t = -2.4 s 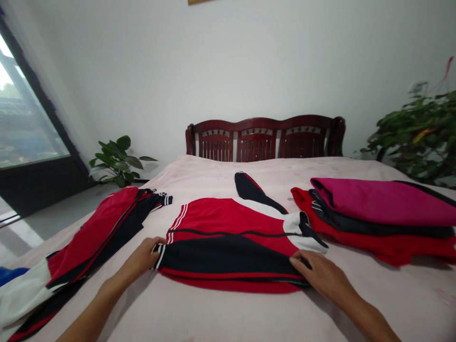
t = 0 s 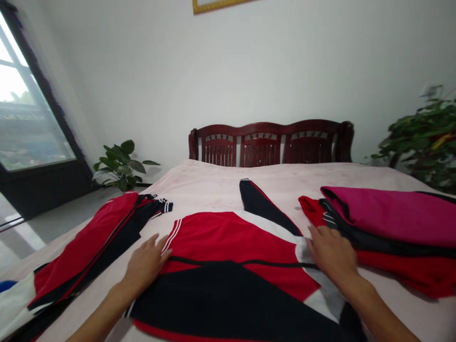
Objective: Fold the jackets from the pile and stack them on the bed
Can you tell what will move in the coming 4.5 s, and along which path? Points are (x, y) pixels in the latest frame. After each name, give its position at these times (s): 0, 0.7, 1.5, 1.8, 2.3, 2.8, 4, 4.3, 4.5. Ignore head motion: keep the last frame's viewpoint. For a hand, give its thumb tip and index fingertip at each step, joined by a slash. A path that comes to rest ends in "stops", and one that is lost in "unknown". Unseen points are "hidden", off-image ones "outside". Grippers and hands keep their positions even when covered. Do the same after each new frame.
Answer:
red, navy and white track jacket: (232, 266) (234, 263) (234, 261) (237, 267) (236, 266) (240, 269) (241, 270) (239, 267) (236, 269)
left hand: (172, 249)/(171, 237) (198, 220)/(201, 219) (197, 225)/(199, 225) (192, 238)/(193, 239) (219, 236)/(217, 241) (239, 230)/(242, 215) (209, 242)/(207, 241) (201, 214)/(198, 213) (197, 213)/(195, 209)
right hand: (305, 239)/(305, 232) (281, 217)/(282, 216) (286, 214)/(282, 209) (292, 241)/(288, 240) (279, 227)/(269, 221) (283, 258)/(269, 242) (279, 235)/(280, 244) (278, 238)/(278, 245) (271, 235)/(281, 247)

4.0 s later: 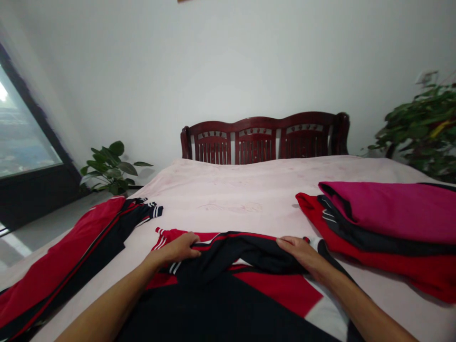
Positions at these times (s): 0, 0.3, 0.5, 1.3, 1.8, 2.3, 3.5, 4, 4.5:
red, navy and white track jacket: (234, 282) (231, 280) (230, 280) (228, 282) (227, 280) (227, 284) (227, 279) (228, 293) (229, 295)
left hand: (199, 251)/(197, 250) (189, 220)/(186, 219) (185, 219)/(184, 214) (165, 235)/(177, 230) (159, 243)/(175, 232) (150, 247)/(165, 238) (250, 318)/(260, 304) (186, 253)/(191, 240) (188, 250)/(191, 239)
right hand: (275, 240)/(277, 250) (275, 243)/(275, 250) (267, 239)/(278, 251) (244, 255)/(252, 255) (258, 274)/(249, 264) (264, 272)/(263, 279) (282, 239)/(281, 236) (245, 311)/(233, 281) (242, 291)/(237, 294)

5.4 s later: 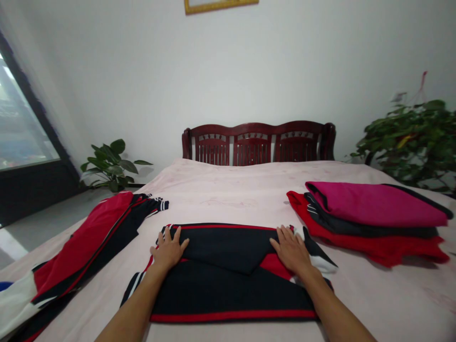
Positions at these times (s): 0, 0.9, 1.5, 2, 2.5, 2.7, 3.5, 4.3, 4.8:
left hand: (187, 237)/(180, 227) (187, 243)/(180, 229) (140, 270)/(145, 267) (143, 263)/(142, 257) (148, 256)/(144, 251) (158, 246)/(151, 248) (165, 244)/(167, 249) (161, 255)/(165, 257) (162, 248)/(163, 250)
right hand: (272, 239)/(278, 228) (235, 261)/(238, 244) (237, 260)/(239, 245) (238, 260)/(239, 245) (239, 260)/(240, 245) (239, 260)/(240, 246) (198, 254)/(201, 241) (279, 237)/(274, 231) (295, 243)/(302, 243)

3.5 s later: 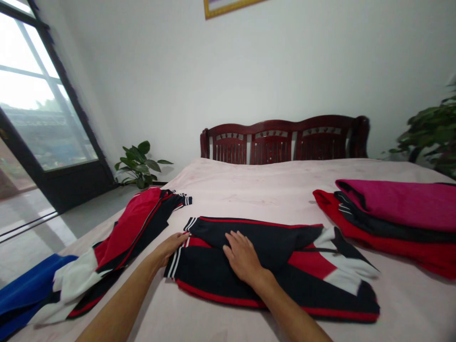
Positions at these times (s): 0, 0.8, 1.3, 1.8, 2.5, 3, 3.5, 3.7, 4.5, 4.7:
left hand: (194, 235)/(195, 240) (191, 245)/(194, 247) (192, 238)/(192, 241) (181, 241)/(180, 241) (219, 247)/(217, 231) stops
right hand: (226, 246)/(226, 235) (308, 236)/(301, 230) (325, 243)/(333, 244) (345, 248)/(347, 250) (324, 239)/(331, 233) (315, 250)/(319, 238) (322, 254)/(328, 242) stops

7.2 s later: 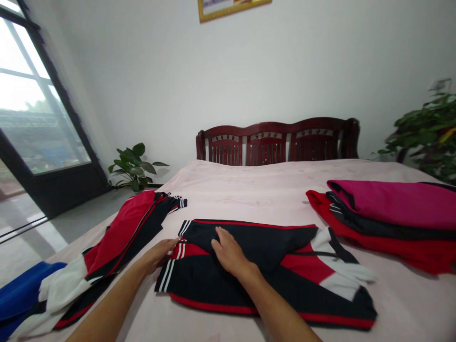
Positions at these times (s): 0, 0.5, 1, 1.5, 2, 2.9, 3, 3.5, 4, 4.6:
red, navy and white track jacket: (262, 267) (263, 270) (286, 271) (289, 268) (281, 274) (283, 276) (282, 278) (284, 273) (285, 272) (284, 270)
left hand: (182, 237)/(183, 245) (202, 230)/(209, 225) (253, 247)/(245, 229) (271, 329)/(269, 276) (243, 288)/(254, 272) (239, 278)/(242, 262) (246, 293)/(253, 271) (257, 284)/(258, 257) (272, 336)/(272, 291) (242, 260)/(242, 253)
right hand: (213, 240)/(215, 227) (213, 224)/(207, 218) (264, 226)/(251, 225) (250, 234)/(249, 224) (272, 234)/(268, 227) (269, 256)/(268, 253) (268, 252)/(269, 252) (264, 260)/(260, 248) (250, 246)/(250, 231) (241, 246)/(244, 234)

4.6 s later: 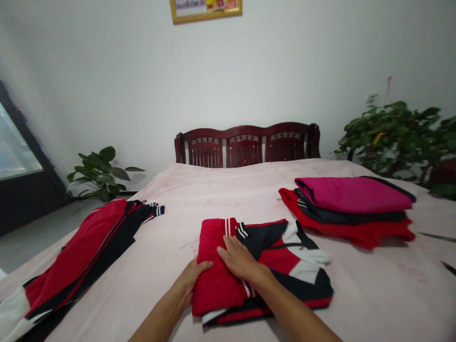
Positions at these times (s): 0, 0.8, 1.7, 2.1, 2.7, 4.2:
red, navy and white track jacket: (258, 266) (217, 277) (236, 272) (237, 272) (236, 271) (363, 188)
left hand: (218, 262)/(219, 256) (221, 251)/(214, 229) (274, 329)/(272, 295) (266, 321)/(272, 304) (260, 325)/(270, 313) (230, 278)/(230, 261)

